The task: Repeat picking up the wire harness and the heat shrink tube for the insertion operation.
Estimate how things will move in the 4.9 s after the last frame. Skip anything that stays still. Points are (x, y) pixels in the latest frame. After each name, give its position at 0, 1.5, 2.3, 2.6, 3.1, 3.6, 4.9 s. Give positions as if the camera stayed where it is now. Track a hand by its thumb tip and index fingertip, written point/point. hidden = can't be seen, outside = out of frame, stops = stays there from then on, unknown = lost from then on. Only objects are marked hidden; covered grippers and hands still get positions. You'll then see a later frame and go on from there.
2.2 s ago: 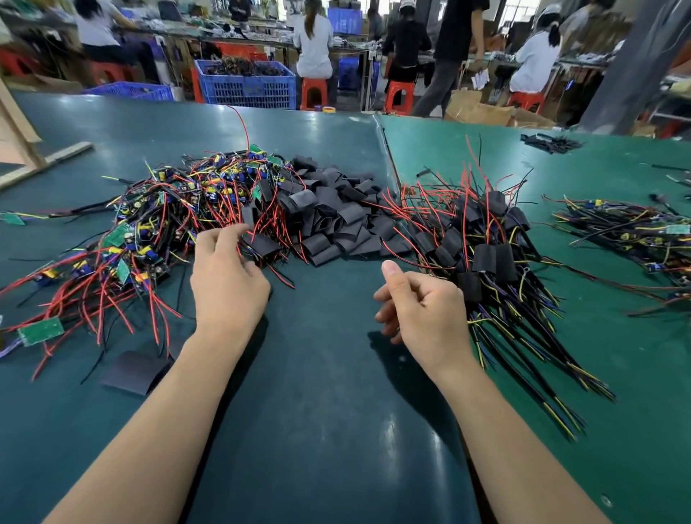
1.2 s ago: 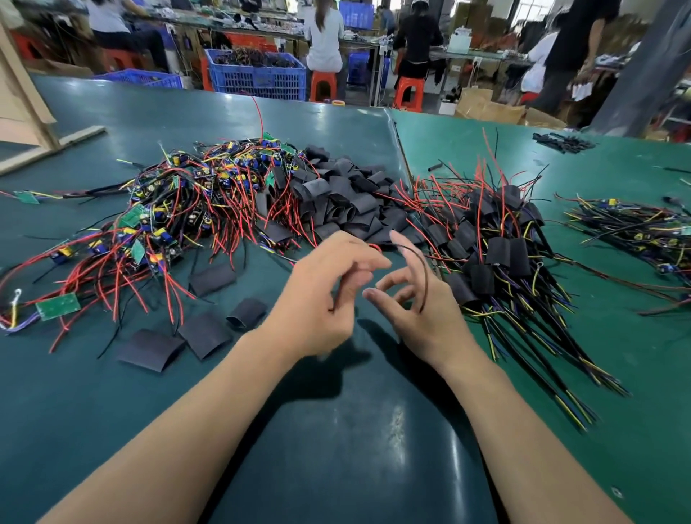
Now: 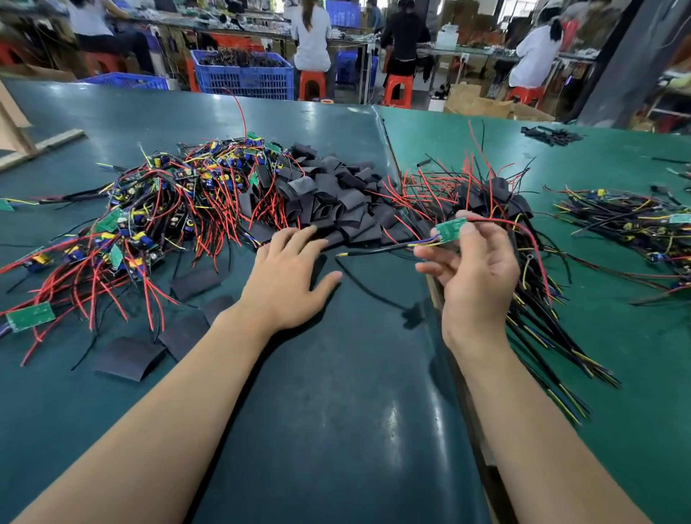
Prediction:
wire harness with small circuit board: (450, 229) (460, 240) (463, 235) (443, 227) (432, 225) (439, 243) (477, 243)
black heat shrink tube: hidden (330, 268) (327, 268) (327, 268) (328, 274) (331, 281) (358, 284)
left hand: (340, 271)/(326, 235) (326, 275)/(319, 249) (308, 251)/(295, 248) (275, 280)/(306, 257) (331, 277)/(324, 262) (338, 287)/(332, 264) (358, 299)/(359, 258)
right hand: (467, 225)/(461, 217) (438, 256)/(451, 227) (465, 206)/(465, 215) (453, 240)/(419, 221) (435, 218)/(411, 219) (421, 238)/(421, 235) (444, 236)/(459, 229)

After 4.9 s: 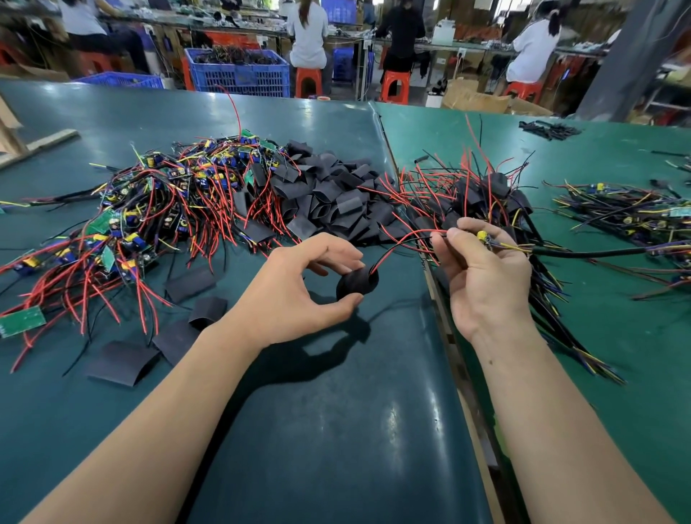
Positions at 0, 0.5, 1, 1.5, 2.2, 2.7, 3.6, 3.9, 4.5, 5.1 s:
wire harness with small circuit board: (477, 239) (408, 249) (395, 243) (390, 241) (379, 253) (361, 254) (365, 257) (504, 200) (509, 239) (509, 239)
black heat shrink tube: (356, 283) (347, 269) (358, 258) (357, 253) (360, 262) (353, 256) (360, 258) (504, 200) (509, 239) (509, 239)
left hand: (356, 298)/(357, 256) (353, 281)/(352, 252) (363, 271)/(359, 249) (362, 269)/(358, 252) (363, 271)/(358, 255) (359, 265)/(357, 238) (367, 271)/(367, 229) (338, 240)/(335, 221) (281, 248)/(268, 226) (272, 249)/(261, 231)
right hand: (443, 232)/(459, 225) (395, 240)/(386, 234) (393, 255)/(396, 232) (401, 245)/(396, 228) (391, 251)/(386, 244) (419, 212)/(368, 234) (379, 245)/(381, 274) (509, 213)/(476, 222) (430, 239)/(413, 247) (400, 248)/(387, 262)

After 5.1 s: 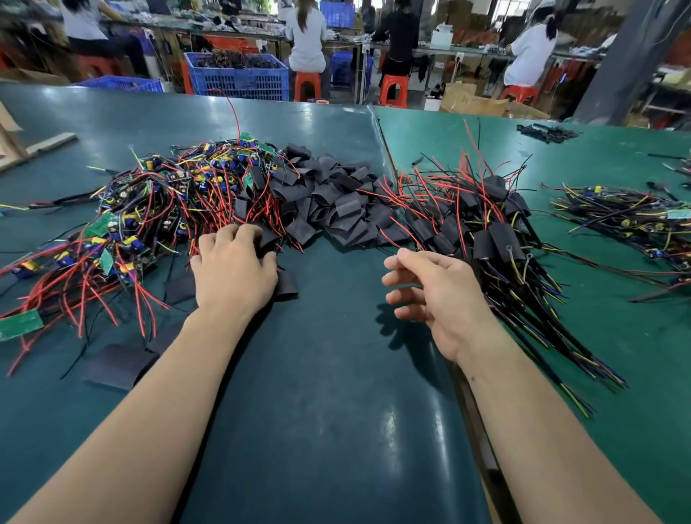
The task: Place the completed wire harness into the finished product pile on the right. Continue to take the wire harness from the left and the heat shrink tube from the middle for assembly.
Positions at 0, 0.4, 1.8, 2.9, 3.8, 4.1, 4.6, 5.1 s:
wire harness with small circuit board: hidden hidden (288, 242) (339, 261) (396, 259) (420, 247) (445, 242) (447, 240)
black heat shrink tube: (285, 284) (285, 284) (285, 284) (285, 284) (285, 284) (297, 278) (307, 248) (318, 255)
left hand: (270, 252)/(259, 234) (257, 250)/(247, 231) (326, 284)/(347, 273) (333, 243)/(334, 258) (301, 233)/(303, 264) (307, 284)/(298, 265) (308, 260)/(307, 230) (321, 269)/(329, 232)
right hand: (397, 251)/(385, 265) (394, 252)/(381, 267) (381, 263)/(374, 276) (417, 240)/(397, 248) (419, 225)/(385, 240) (394, 245)/(394, 241) (413, 235)/(414, 235) (417, 234)/(420, 231)

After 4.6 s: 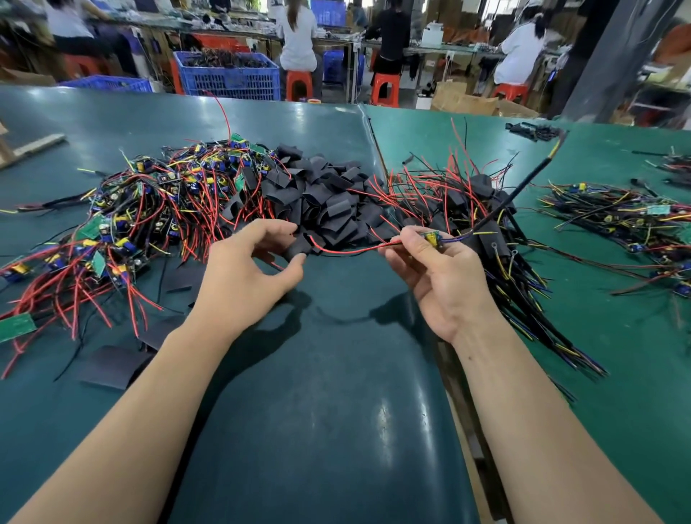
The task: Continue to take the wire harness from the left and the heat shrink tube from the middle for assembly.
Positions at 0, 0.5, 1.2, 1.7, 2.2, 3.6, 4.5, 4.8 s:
wire harness with small circuit board: (432, 240) (433, 238) (432, 247) (432, 250) (418, 245) (363, 263) (349, 263) (348, 265)
black heat shrink tube: (297, 247) (307, 254) (308, 253) (306, 253) (335, 281) (342, 267) (342, 263) (347, 265)
left hand: (299, 260)/(297, 230) (311, 268)/(319, 232) (307, 267)/(318, 233) (308, 267)/(315, 234) (331, 294)/(344, 260) (334, 280)/(342, 249) (341, 271)/(341, 248) (348, 275)/(344, 245)
right hand: (400, 233)/(401, 234) (404, 233)/(407, 230) (401, 243)/(408, 239) (397, 250)/(404, 245) (384, 246)/(393, 242) (368, 254)/(373, 252) (367, 256)/(365, 255) (366, 249)/(354, 257)

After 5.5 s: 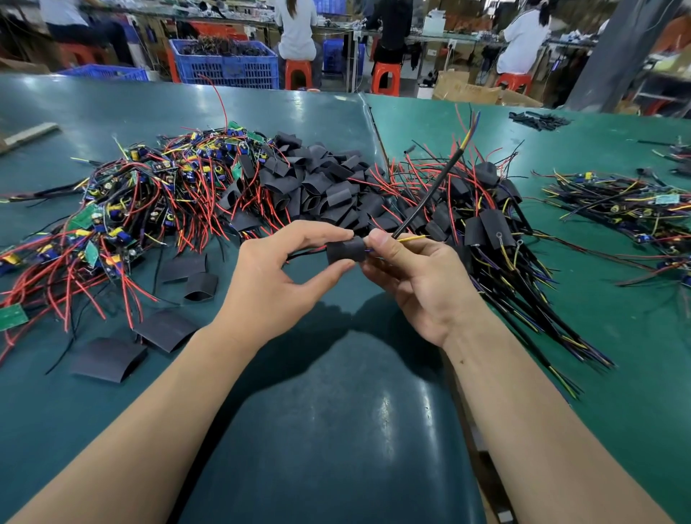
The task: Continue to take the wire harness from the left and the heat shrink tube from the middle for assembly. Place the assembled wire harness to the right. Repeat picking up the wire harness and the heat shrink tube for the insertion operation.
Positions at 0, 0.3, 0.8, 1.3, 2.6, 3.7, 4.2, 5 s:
wire harness with small circuit board: (351, 251) (345, 251) (506, 213) (523, 238) stops
black heat shrink tube: (347, 251) (345, 251) (506, 213) (523, 238) stops
left hand: (347, 261)/(343, 229) (348, 262)/(344, 229) (319, 235)/(320, 219) (314, 233)/(317, 221) (265, 239)/(253, 226) (247, 236)/(228, 222) (246, 186)/(245, 195) (244, 186)/(219, 166)
right hand: (372, 238)/(369, 246) (357, 242)/(363, 254) (487, 224)/(475, 225) (446, 215)/(426, 227) (392, 236)/(379, 256) (351, 259)/(346, 243) (351, 266)/(347, 263) (352, 264)/(354, 275)

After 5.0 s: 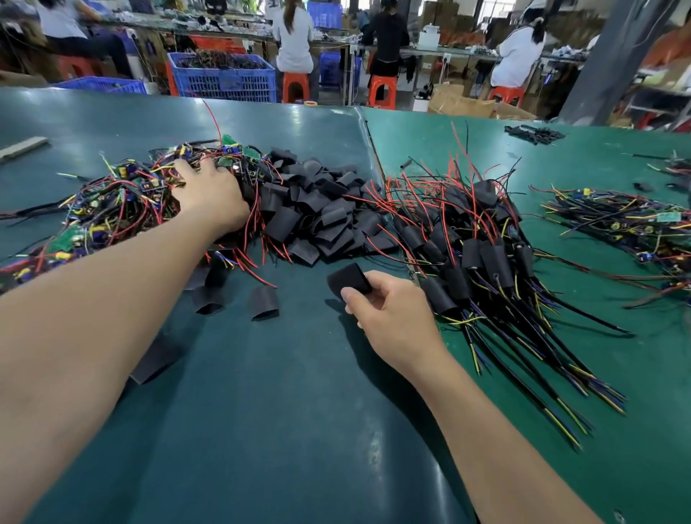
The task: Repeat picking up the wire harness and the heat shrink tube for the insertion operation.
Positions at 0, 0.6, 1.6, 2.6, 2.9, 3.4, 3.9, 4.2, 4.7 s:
black heat shrink tube: (349, 282) (344, 287) (314, 341) (314, 341) (314, 341) (314, 341) (312, 326) (294, 323) (304, 309)
wire harness with small circuit board: hidden hidden (350, 264) (381, 257) (339, 283) (401, 246) (458, 247) (444, 255) (467, 252)
left hand: (235, 204)/(211, 183) (235, 209)/(212, 203) (329, 260)/(340, 264) (291, 237)/(325, 260) (243, 233)/(277, 264) (344, 308)/(315, 291) (335, 315)/(323, 289) (321, 312)/(320, 297) (327, 300)/(329, 271)
right hand: (346, 288)/(348, 298) (343, 288)/(351, 304) (335, 284)/(337, 250) (364, 257)/(364, 253) (355, 315)/(325, 266) (404, 232)/(379, 229) (423, 239)/(440, 227) (404, 256)/(427, 241) (426, 247)/(447, 240)

